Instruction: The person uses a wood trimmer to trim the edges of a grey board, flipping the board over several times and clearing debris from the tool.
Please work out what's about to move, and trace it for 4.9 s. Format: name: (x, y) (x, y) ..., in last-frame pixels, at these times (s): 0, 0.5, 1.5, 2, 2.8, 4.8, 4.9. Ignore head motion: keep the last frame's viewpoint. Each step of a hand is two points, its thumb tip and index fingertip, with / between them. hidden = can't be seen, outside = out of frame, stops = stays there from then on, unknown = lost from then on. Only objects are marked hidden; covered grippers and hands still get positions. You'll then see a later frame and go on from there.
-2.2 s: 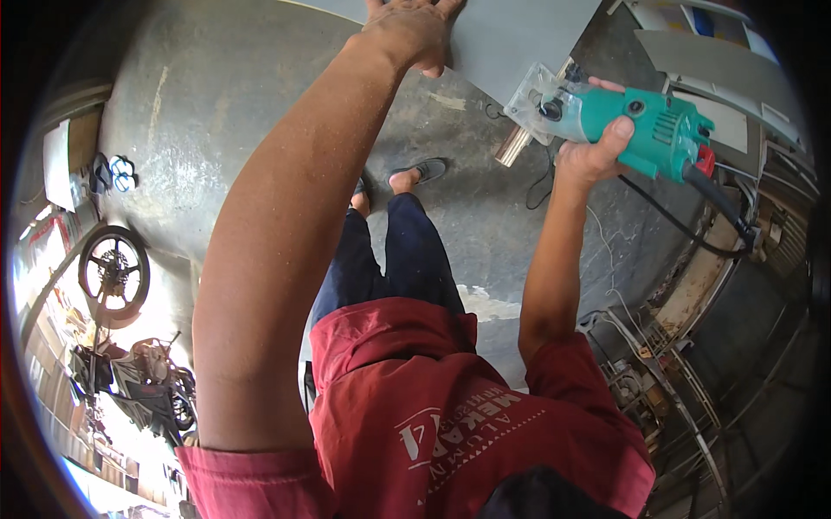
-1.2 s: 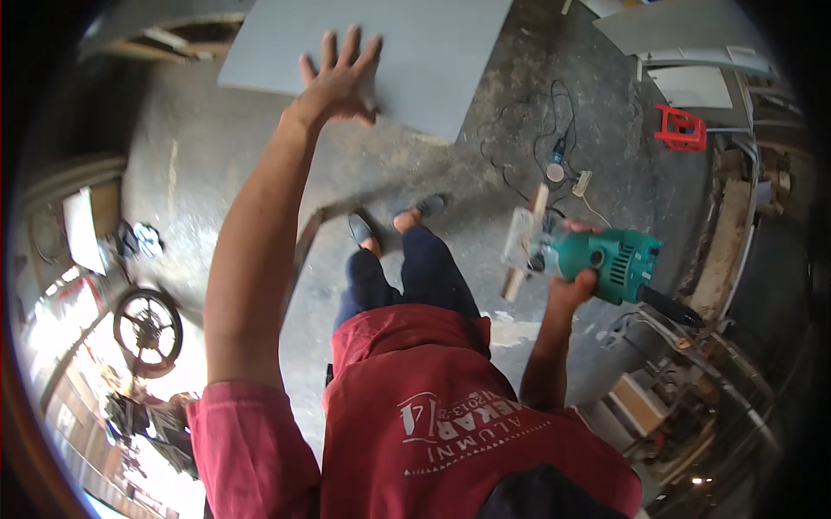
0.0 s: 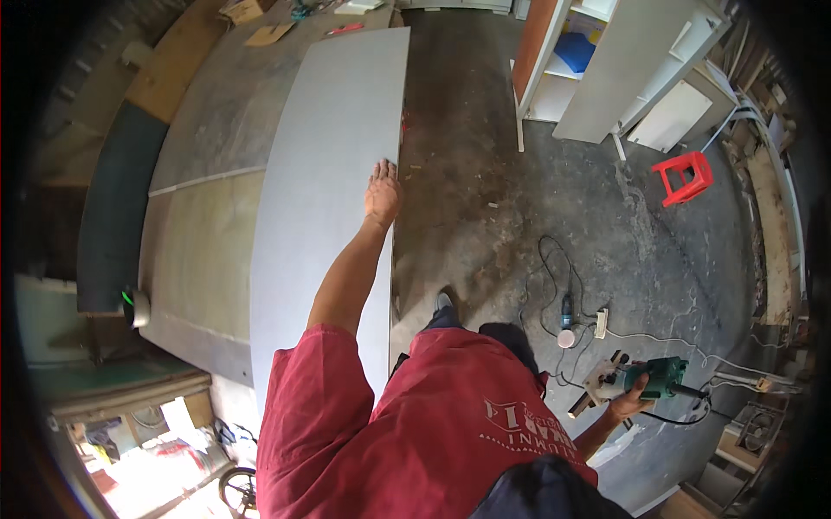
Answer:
teal wood trimmer: (643, 379) (635, 198) outside outside outside outside outside
left hand: (393, 180)/(391, 163) (400, 106)/(390, 91) (422, 5)/(418, 5) outside outside unknown
right hand: (644, 375)/(646, 365) (626, 197)/(636, 199) outside outside (403, 2)/(389, 2) outside outside

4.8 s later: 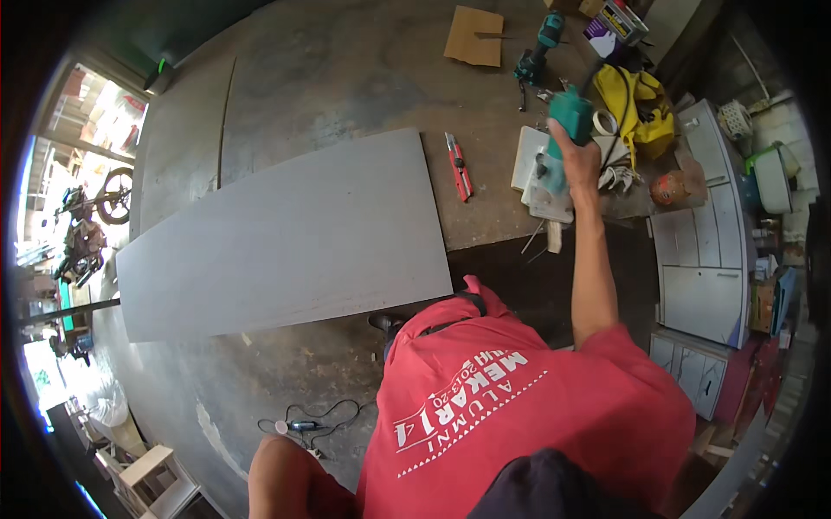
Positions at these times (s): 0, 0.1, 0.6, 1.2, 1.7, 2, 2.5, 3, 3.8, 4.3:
teal wood trimmer: (564, 140) (540, 119) (521, 70) (563, 123) (621, 140) (619, 163) (576, 169) (519, 124) (506, 142) (506, 142)
right hand: (552, 123)/(555, 138) (524, 101)/(533, 119) (507, 45)/(530, 49) (588, 121)/(574, 110) (647, 144)/(643, 134) (657, 181)/(641, 156) (609, 181)/(586, 158) (548, 134)/(530, 121) (387, 155)/(388, 157) (228, 202)/(231, 181)

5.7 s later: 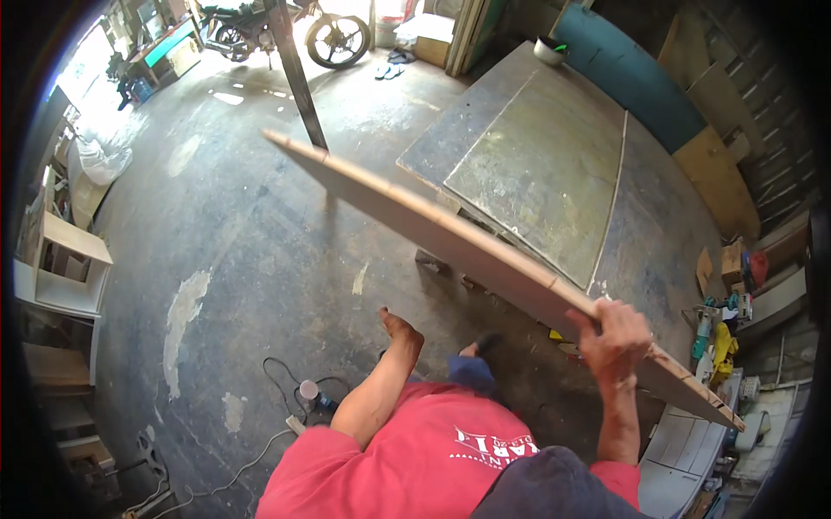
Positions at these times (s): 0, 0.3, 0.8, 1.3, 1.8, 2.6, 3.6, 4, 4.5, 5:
long grey board: (480, 259) (471, 303) (478, 358) (396, 127) (501, 87) (600, 258) (560, 267) (550, 265) (545, 256) (549, 253)
left hand: (383, 298)/(399, 283) (381, 314)/(395, 305) (390, 319)/(407, 310) (320, 299)/(352, 268) (261, 243)/(284, 202) (597, 148)/(574, 152) (590, 189)/(569, 184) (600, 170)/(602, 165) (440, 134)/(431, 129) (470, 187)/(463, 173)
right hand: (574, 313)/(600, 310) (510, 336)/(536, 333) (522, 401)/(550, 397) (621, 417)/(639, 414) (661, 358)/(639, 321) (531, 331)/(521, 321) (529, 294)/(516, 294) (536, 300)/(517, 306) (572, 361)/(568, 362) (644, 367)/(645, 371)

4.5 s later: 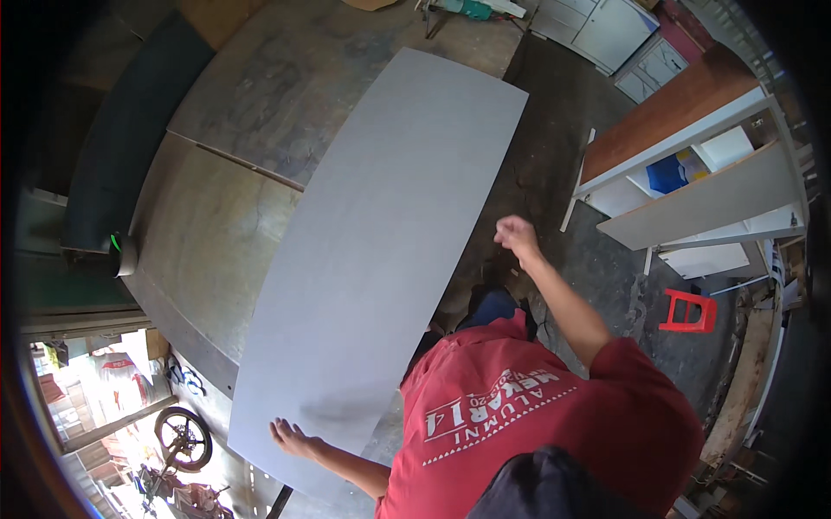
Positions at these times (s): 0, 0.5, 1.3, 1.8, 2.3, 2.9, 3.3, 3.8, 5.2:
teal wood trimmer: (465, 8) (465, 8) (465, 8) (465, 8) (465, 8) (465, 8) (440, 11) outside hidden
long grey board: (370, 266) (364, 261) (359, 274) (375, 258) (352, 242) (348, 252) (339, 261) stops
left hand: (275, 422)/(269, 421) (332, 419)/(317, 421) (358, 436)/(358, 424) (348, 433)/(352, 429) (351, 396)/(355, 395) (374, 327)/(373, 334) (500, 288)/(491, 296) (557, 224)/(554, 218) (497, 455)/(499, 450)
right hand: (497, 224)/(497, 226) (498, 91)/(501, 87) (490, 144)/(488, 147) (483, 144)/(495, 158) (481, 178)/(499, 189) (502, 58)/(501, 73) (467, 6)/(446, 11) outside unknown

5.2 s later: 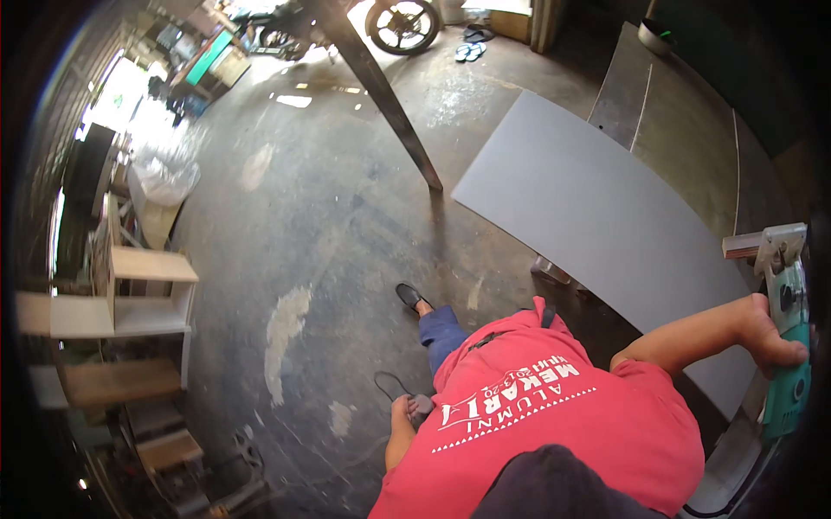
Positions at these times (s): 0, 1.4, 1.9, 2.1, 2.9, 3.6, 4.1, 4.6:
teal wood trimmer: hidden (454, 382) (456, 229) (488, 166) (431, 51) (464, 25) (460, 52) (480, 54)
long grey board: (604, 227) (609, 254) (621, 282) (620, 263) stops
left hand: (409, 392)/(412, 393) (554, 121)/(569, 114) (564, 138)/(577, 146) (587, 133)/(602, 140) (435, 65)/(424, 74) (514, 109)/(518, 129) (534, 125)/(528, 141) (624, 212)/(646, 234)

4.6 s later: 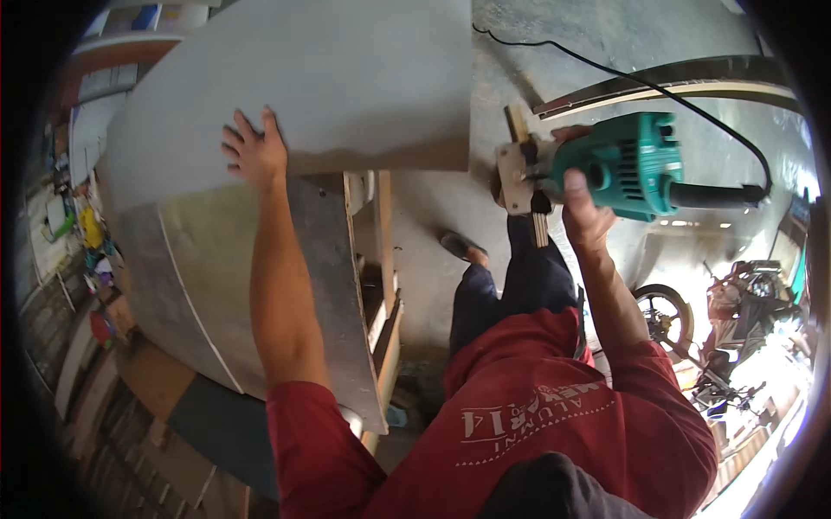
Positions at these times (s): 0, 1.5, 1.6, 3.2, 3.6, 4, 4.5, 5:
teal wood trimmer: (604, 169) (526, 157) (525, 157) (521, 158) (513, 161) (519, 156) (520, 151) (528, 138)
right hand: (552, 172)/(569, 137) (490, 148)/(521, 105) (487, 145)/(521, 109) (484, 145)/(515, 111) (472, 152)/(512, 114) (473, 147)/(522, 103) (485, 143)/(513, 112) (496, 121)/(511, 105)

